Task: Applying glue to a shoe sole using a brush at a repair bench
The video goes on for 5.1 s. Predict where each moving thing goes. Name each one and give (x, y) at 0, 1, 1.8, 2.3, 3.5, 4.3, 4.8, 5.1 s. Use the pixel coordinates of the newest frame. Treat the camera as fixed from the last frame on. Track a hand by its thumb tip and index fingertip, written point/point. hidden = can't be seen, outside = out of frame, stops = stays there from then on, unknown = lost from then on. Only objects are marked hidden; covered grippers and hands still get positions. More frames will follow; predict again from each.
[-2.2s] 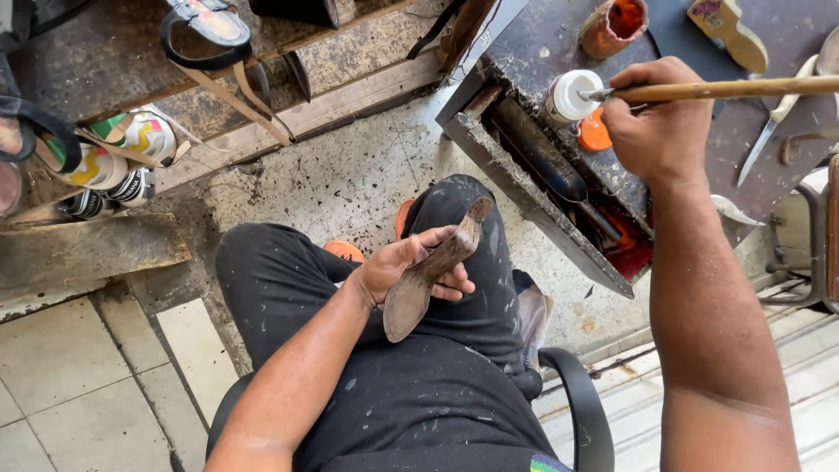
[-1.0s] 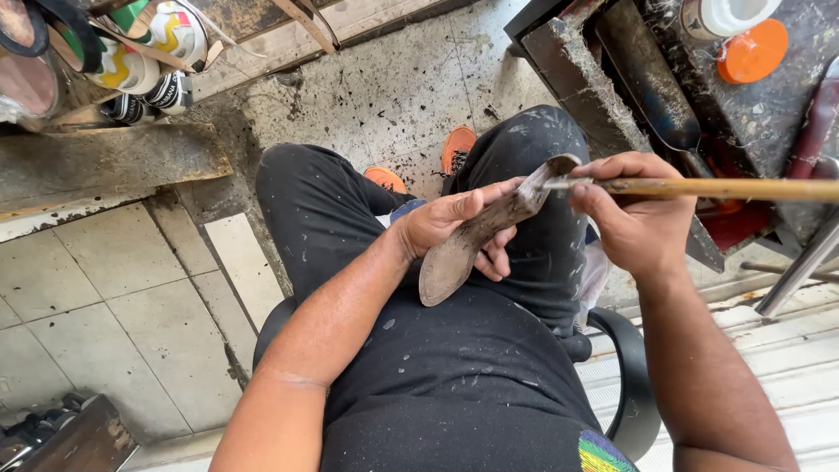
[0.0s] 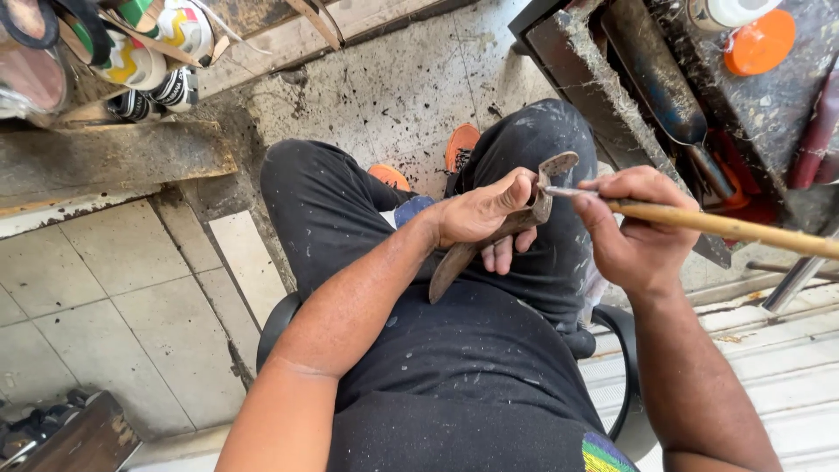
long wooden-handled brush: (701, 222) (705, 220) (707, 240) (715, 224) (708, 249) (744, 224) (742, 163) (736, 236)
brown high-heel shoe sole: (498, 229) (490, 221) (495, 222) (498, 223) (507, 236) (518, 236) (512, 230) (514, 227)
left hand: (526, 177)/(542, 202) (516, 190)/(537, 182) (517, 182)/(541, 175) (520, 189)/(545, 176) (538, 202)/(558, 185) (553, 201)/(571, 179) (537, 203)/(557, 172) (542, 201)/(559, 171)
right hand: (579, 183)/(604, 185) (582, 188)/(605, 192) (584, 208)/(591, 222) (593, 198)/(603, 208) (570, 223)/(589, 225) (625, 183)/(658, 189) (612, 142)/(641, 144) (600, 161)/(622, 169)

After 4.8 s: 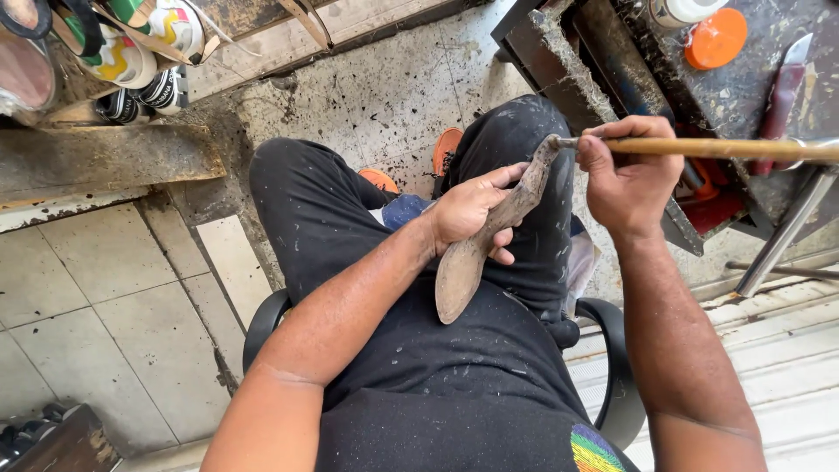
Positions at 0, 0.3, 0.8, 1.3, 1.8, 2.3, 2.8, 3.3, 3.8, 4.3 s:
long wooden-handled brush: (701, 148) (700, 214) (708, 207) (712, 188) (710, 141) (708, 159) (711, 191) (721, 196) (717, 205) (705, 177)
brown high-heel shoe sole: (496, 223) (497, 219) (498, 221) (494, 217) (494, 218) (493, 218) (491, 222) (485, 224) (486, 209) (478, 215)
left hand: (517, 195)/(536, 166) (522, 192)/(538, 166) (522, 192)/(539, 165) (517, 195)/(536, 165) (515, 199)/(536, 168) (516, 197)/(535, 166) (519, 196)/(538, 163) (516, 190)/(531, 174) (516, 171)/(528, 176) (508, 189)/(525, 171)
right hand: (584, 133)/(611, 134) (573, 151)/(593, 158) (585, 147)/(608, 157) (582, 143)/(605, 151) (589, 125)/(613, 128) (586, 155)/(608, 155) (599, 174)/(622, 175) (610, 151)/(643, 159) (611, 173)/(642, 174) (581, 147)/(608, 146)

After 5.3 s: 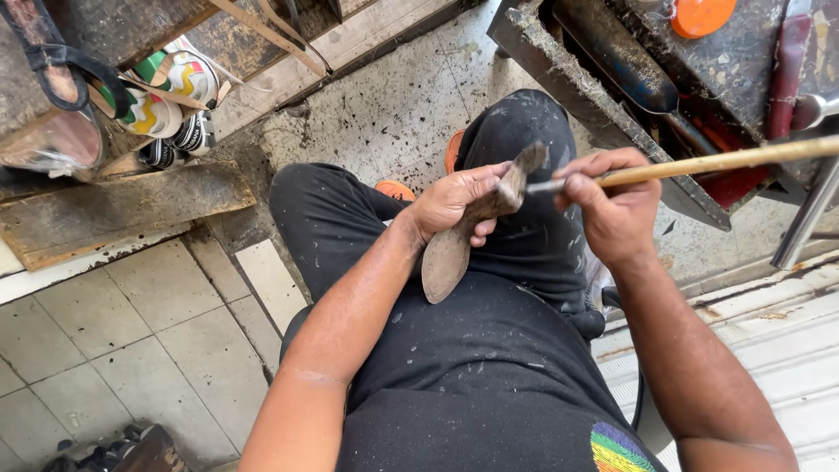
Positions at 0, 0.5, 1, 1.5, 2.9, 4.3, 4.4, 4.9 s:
long wooden-handled brush: (688, 165) (684, 205) (685, 202) (683, 147) (662, 116) (700, 189) (687, 208) (702, 137)
brown high-heel shoe sole: (475, 216) (475, 220) (478, 223) (480, 219) (472, 219) (477, 234) (479, 225) (477, 213)
left hand: (496, 181)/(517, 162) (498, 189)/(525, 177) (501, 201)/(533, 189) (514, 180)/(533, 170) (512, 190)/(518, 185) (503, 200)/(523, 184) (505, 194)/(526, 178) (495, 170)/(510, 161)
right hand: (578, 169)/(596, 166) (572, 200)/(592, 203) (585, 200)/(609, 199) (560, 149)/(590, 141) (536, 152)/(559, 140) (592, 168)/(624, 169) (588, 179)/(623, 181) (580, 120)/(609, 123)

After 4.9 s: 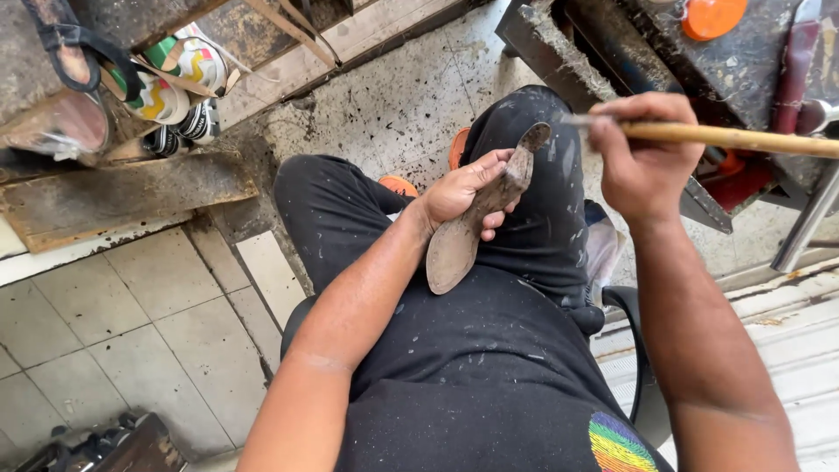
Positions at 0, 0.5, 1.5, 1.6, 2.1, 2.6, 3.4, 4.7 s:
long wooden-handled brush: (708, 135) (698, 187) (681, 154) (669, 158) (653, 211) (629, 308) (550, 120) outside
brown high-heel shoe sole: (482, 207) (483, 210) (479, 213) (481, 215) (485, 211) (466, 227) (369, 201) (650, 163)
left hand: (502, 166)/(517, 157) (503, 168)/(526, 156) (505, 178)/(514, 170) (504, 177)/(517, 173) (489, 150)/(511, 168) (426, 155)/(497, 178) (306, 200)/(315, 137) (718, 168)/(798, 41)
right hand: (588, 117)/(616, 120) (576, 180)/(587, 188) (558, 139)/(573, 147) (546, 150)/(569, 152) (550, 172)/(568, 182) (486, 215)/(501, 226) (481, 247)/(475, 229) (687, 279)/(691, 216)

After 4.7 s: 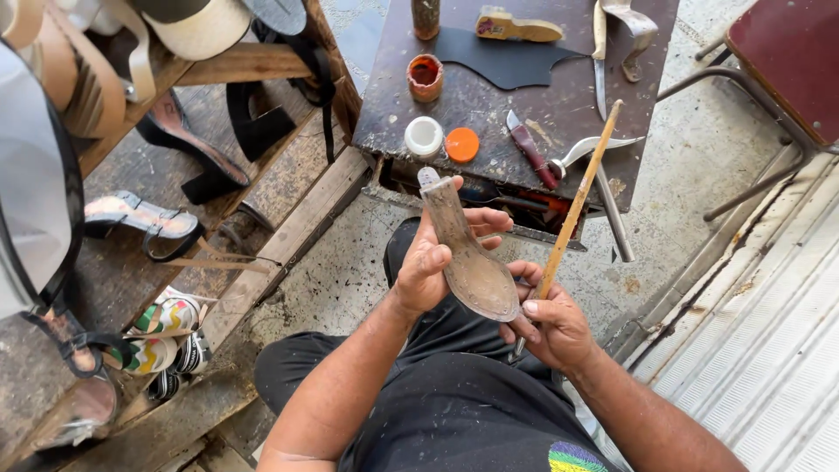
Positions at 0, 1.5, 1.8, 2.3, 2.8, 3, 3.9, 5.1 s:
long wooden-handled brush: (570, 223) outside outside (703, 4) (709, 1) outside outside outside
brown high-heel shoe sole: (463, 252) outside (449, 10) (449, 10) (449, 10) (449, 10) (444, 11) (459, 45)
brown high-heel shoe sole: (636, 29) (636, 29) (636, 29) (636, 29) (636, 29) (636, 29) (636, 29) (643, 1)
left hand: (444, 257)/(458, 179) (324, 350)/(316, 329) (307, 358)/(313, 330) (243, 327)/(253, 307) (217, 314)/(225, 284) (265, 293)/(268, 283) (340, 314)/(330, 315) (345, 314)/(333, 314)
right hand: (527, 311)/(508, 270) outside (512, 29)/(510, 25) (617, 62)/(616, 68) (633, 34)/(643, 38) (530, 16)/(543, 15) (443, 37)/(458, 26) (655, 4)/(677, 4)

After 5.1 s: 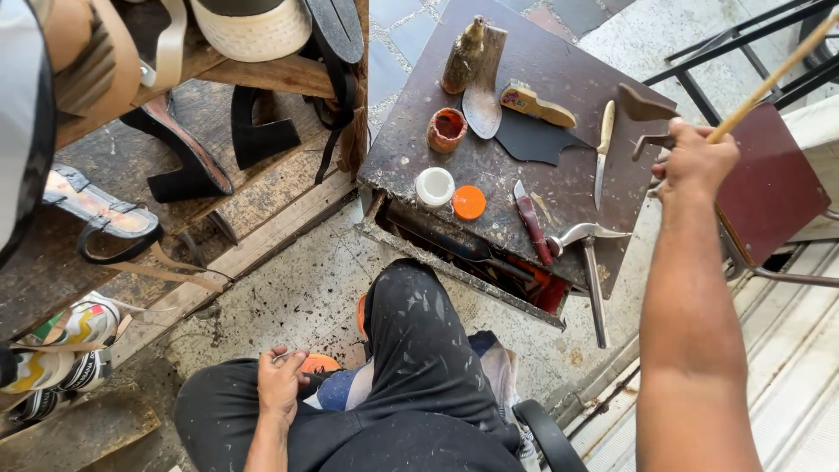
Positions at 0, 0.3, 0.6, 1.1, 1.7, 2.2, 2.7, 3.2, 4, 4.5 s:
long wooden-handled brush: (754, 98) (697, 192) (438, 308) (556, 197) (535, 151) (501, 190) (384, 325) (392, 335) (382, 338) (382, 370)
brown high-heel shoe sole: (652, 115) (546, 182) (356, 330) (277, 400) (255, 420) (261, 412) (296, 410) (299, 419) (288, 436) (292, 426)
left hand: (301, 353)/(286, 350) (352, 337)/(340, 314) (338, 307)/(330, 291) (242, 391)/(283, 350) (219, 422)/(253, 361) (209, 418)/(257, 351) (223, 443)/(279, 345) (226, 455)/(279, 349) outside/(283, 369) (186, 433)/(289, 371)
right hand: (673, 124)/(691, 130) (590, 237)/(613, 226) (413, 384)/(430, 342) (464, 200)/(465, 194) (453, 179)/(453, 171) (481, 177)/(491, 189) (307, 347)/(323, 333) (307, 349)/(329, 341) (317, 350)/(334, 346) (305, 395)/(315, 387)

